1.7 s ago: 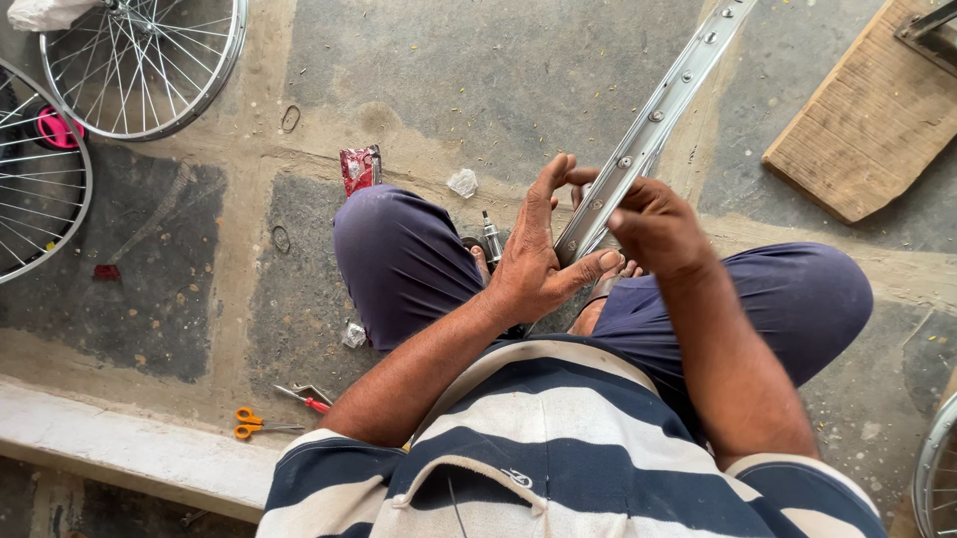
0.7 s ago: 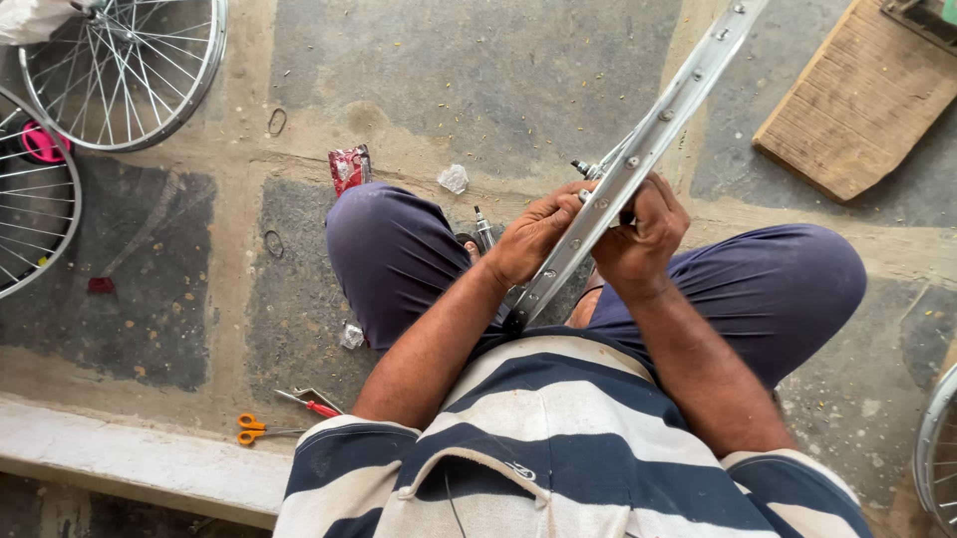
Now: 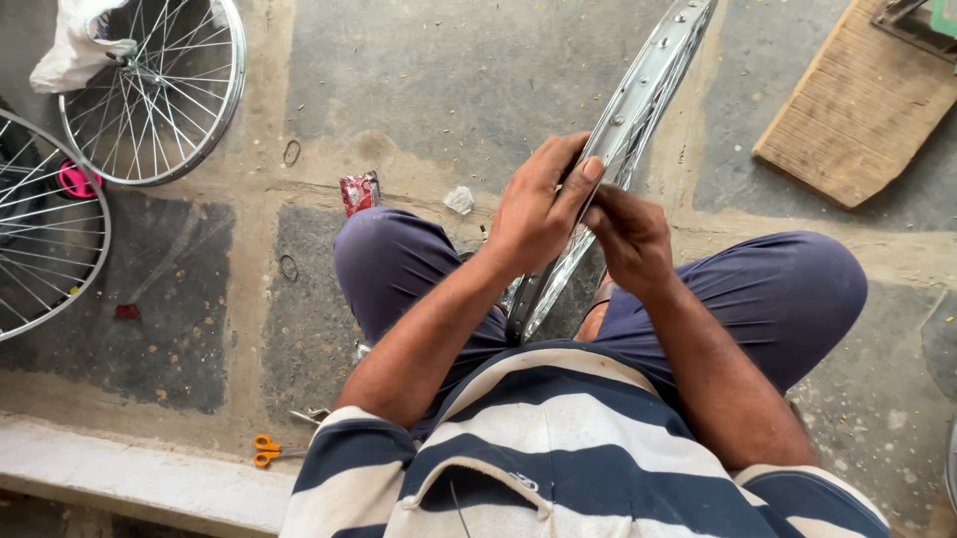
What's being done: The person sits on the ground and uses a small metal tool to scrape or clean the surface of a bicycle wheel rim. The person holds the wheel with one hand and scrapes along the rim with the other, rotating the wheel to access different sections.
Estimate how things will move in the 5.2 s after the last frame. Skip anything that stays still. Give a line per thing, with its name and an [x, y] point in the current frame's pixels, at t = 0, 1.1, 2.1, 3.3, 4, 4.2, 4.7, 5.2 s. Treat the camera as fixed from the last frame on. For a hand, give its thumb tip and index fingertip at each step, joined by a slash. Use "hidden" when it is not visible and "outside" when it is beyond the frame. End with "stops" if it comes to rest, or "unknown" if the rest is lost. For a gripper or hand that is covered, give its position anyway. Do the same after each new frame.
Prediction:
silver spoked bicycle wheel: [610, 161] [603, 154] [613, 150] [588, 149] [582, 156] [580, 155] [591, 176] [594, 174]
small metal spoke tool: hidden hidden hidden [598, 187] [593, 187] [582, 187] [589, 194] [581, 196]
left hand: [589, 168]/[591, 141] [595, 183]/[599, 137] [605, 163]/[605, 116] [567, 182]/[575, 136] [556, 182]/[564, 139] [554, 180]/[560, 136] [560, 191]/[569, 155] [559, 194]/[566, 157]
right hand: [588, 210]/[578, 193] [590, 183]/[599, 161] [597, 172]/[604, 154] [574, 189]/[582, 155] [576, 192]/[590, 149] [590, 196]/[587, 168] [574, 205]/[589, 177] [565, 206]/[563, 173]

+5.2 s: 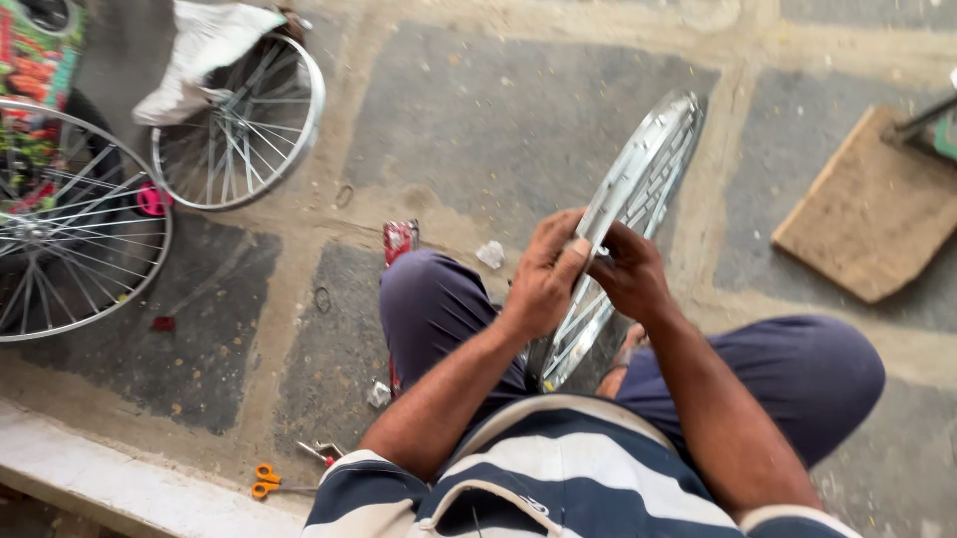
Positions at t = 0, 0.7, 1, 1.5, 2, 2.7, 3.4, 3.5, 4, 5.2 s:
silver spoked bicycle wheel: [616, 232] [626, 227] [625, 223] [624, 214] [619, 221] [615, 224] [621, 231] [622, 231] [618, 229] [641, 223]
small metal spoke tool: [601, 251] [609, 260] [609, 259] [608, 258] [615, 269] [622, 264] [626, 269] [627, 269] [635, 273] [631, 276]
left hand: [583, 246]/[591, 214] [591, 246]/[599, 211] [590, 246]/[601, 212] [597, 256]/[595, 206] [618, 296]/[564, 201] [617, 297]/[568, 206] [627, 304]/[573, 207] [624, 304]/[573, 208] [623, 303]/[570, 209] [630, 301]/[582, 213]
right hand: [586, 259]/[586, 229] [586, 266]/[584, 239] [627, 236]/[611, 228] [592, 265]/[595, 230] [618, 265]/[617, 246] [597, 252]/[600, 230] [598, 260]/[620, 227] [606, 251]/[609, 222] [597, 278]/[616, 249] [605, 268]/[626, 252]

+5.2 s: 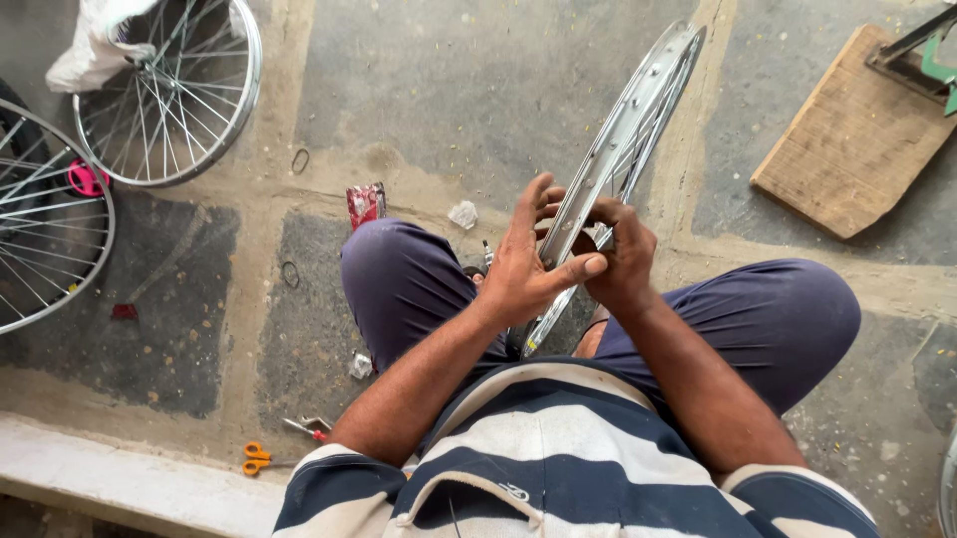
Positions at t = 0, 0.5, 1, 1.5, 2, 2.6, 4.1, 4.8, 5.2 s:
small metal spoke tool: [600, 236] [621, 209] hidden hidden hidden hidden [590, 211] hidden hidden
left hand: [598, 265]/[544, 173] [579, 229]/[574, 121] [586, 264]/[562, 172] [590, 264]/[532, 170] [592, 265]/[536, 171] [580, 235]/[572, 197] [558, 225]/[567, 206] [541, 235]/[553, 213] [542, 235]/[550, 217]
right hand: [572, 229]/[593, 211] [633, 213]/[636, 197] [617, 220]/[612, 204] [578, 232]/[586, 208] [600, 201]/[582, 197] [566, 228]/[556, 202] [568, 221]/[583, 187] [579, 226]/[582, 214] [566, 224]/[571, 209]

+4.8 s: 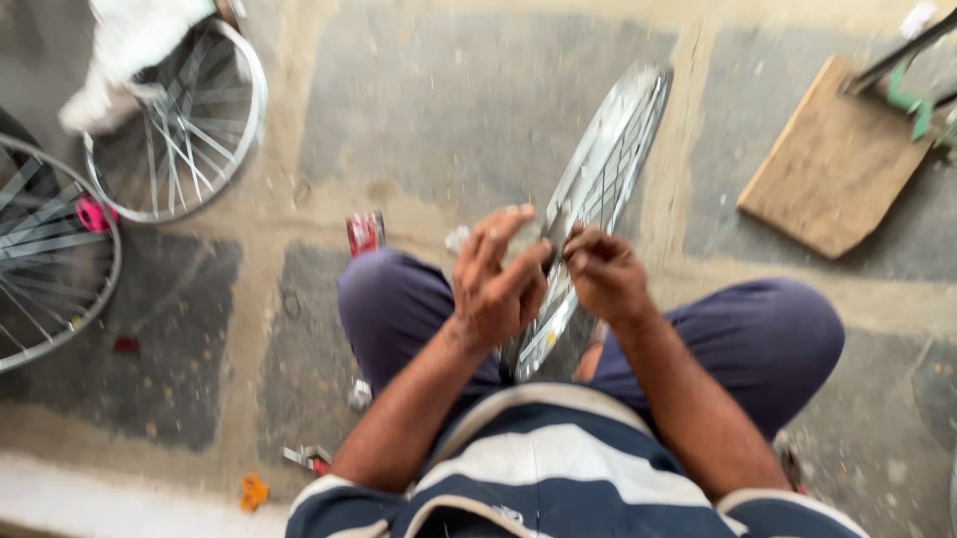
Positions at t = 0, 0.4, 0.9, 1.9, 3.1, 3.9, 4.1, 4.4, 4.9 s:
silver spoked bicycle wheel: [586, 217] [585, 225] [583, 220] [579, 218] [575, 226] [605, 230] [596, 221] [609, 221] [605, 224]
small metal spoke tool: hidden hidden [559, 249] hidden hidden [606, 279] [606, 277] stops
left hand: [533, 263]/[543, 242] [534, 262]/[541, 246] [534, 261]/[543, 243] [533, 257]/[514, 216] [524, 263]/[506, 216] [562, 261]/[589, 250] [558, 250]/[590, 247] [565, 262]/[589, 241] [559, 261]/[588, 247]
right hand: [571, 254]/[574, 242] [559, 252]/[563, 237] [541, 256]/[542, 228] [578, 256]/[580, 233] [547, 268]/[528, 241] [555, 264]/[574, 246] [569, 271]/[575, 234] [571, 252]/[583, 234] [562, 257]/[584, 248]

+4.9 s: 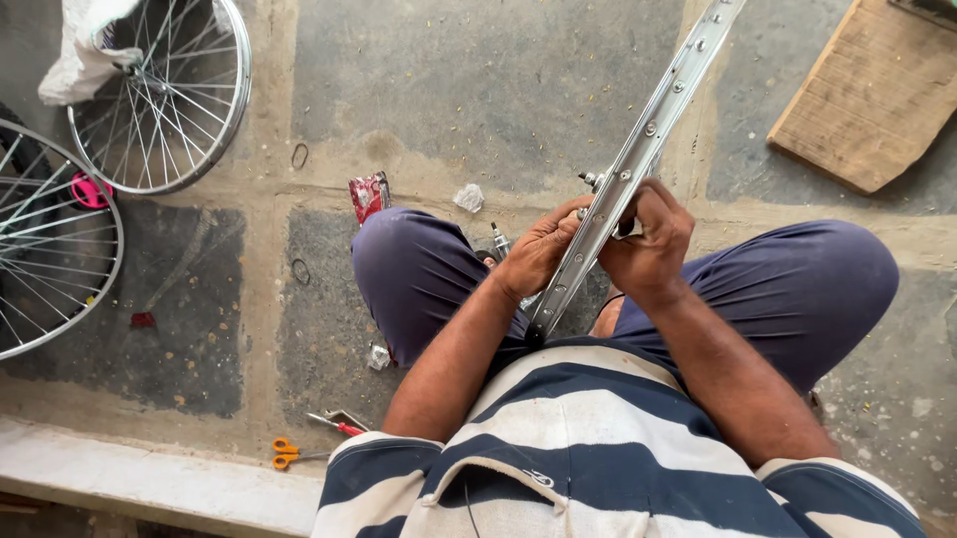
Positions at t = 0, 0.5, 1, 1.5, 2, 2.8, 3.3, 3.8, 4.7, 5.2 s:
silver spoked bicycle wheel: [624, 176] [629, 174] [629, 171] [636, 154] [625, 156] [616, 151] [608, 158] [601, 164] [599, 168] [606, 162]
small metal spoke tool: [628, 227] [634, 225] [633, 234] [612, 226] [601, 215] [585, 200] [576, 188] [577, 188] [587, 199] [592, 205]
left hand: [575, 220]/[605, 203] [581, 218]/[607, 197] [566, 208]/[586, 180] [611, 158]/[614, 131] [582, 183]/[593, 144] [564, 183]/[570, 142] [559, 180]/[565, 139] [555, 183]/[564, 142] [558, 186]/[563, 143] [606, 233]/[546, 138]
right hand: [579, 215]/[603, 203] [586, 211]/[608, 193] [593, 245]/[584, 205] [598, 243]/[597, 209] [600, 196]/[592, 175] [561, 209]/[568, 171] [569, 214]/[571, 173] [562, 206]/[566, 182] [565, 210]/[562, 171] [594, 196]/[590, 176]

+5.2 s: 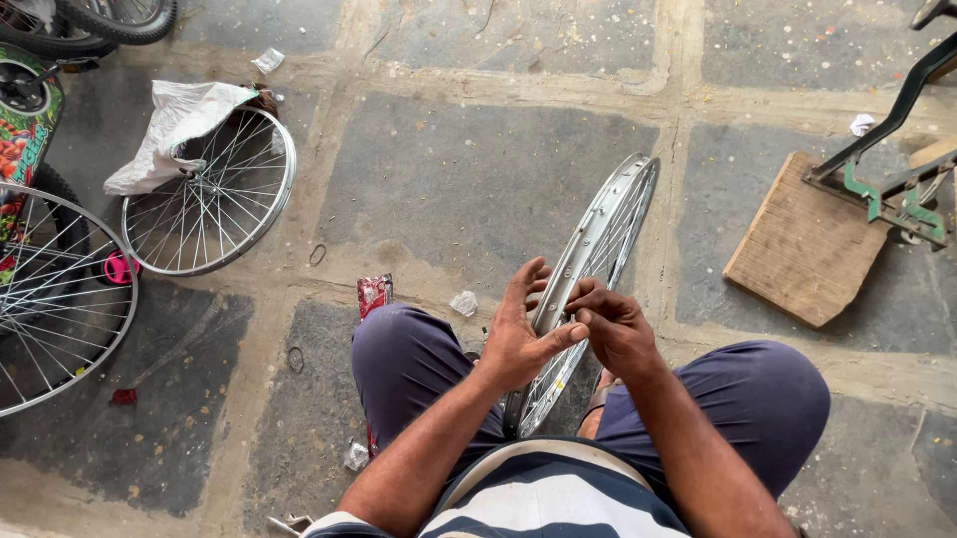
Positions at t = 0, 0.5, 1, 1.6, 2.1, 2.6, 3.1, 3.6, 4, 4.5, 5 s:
silver spoked bicycle wheel: [583, 281] [583, 282] [585, 282] [593, 288] [599, 284] [611, 286] [619, 291] [603, 301] [600, 286] [591, 299] [606, 275]
small metal spoke tool: [573, 317] [576, 318] [580, 317] [590, 321] [599, 324] [610, 328] [621, 333] [598, 322] [583, 316] hidden hidden
left hand: [582, 337]/[537, 259] [582, 338]/[539, 261] [583, 340]/[536, 264] [596, 348]/[547, 265] [603, 357]/[559, 268] [599, 401]/[560, 291] [603, 401]/[562, 296] [601, 384]/[573, 288] [592, 350]/[566, 270] [584, 350]/[559, 277] [608, 327]/[573, 245]
right hand: [575, 310]/[572, 293] [568, 318]/[571, 309] [557, 312]/[568, 299] [592, 338]/[570, 306] [609, 335]/[589, 295] [606, 332]/[581, 304] [587, 331]/[609, 310] [593, 341]/[573, 322] [566, 334]/[557, 312] [575, 331]/[559, 309] [589, 316]/[592, 304]

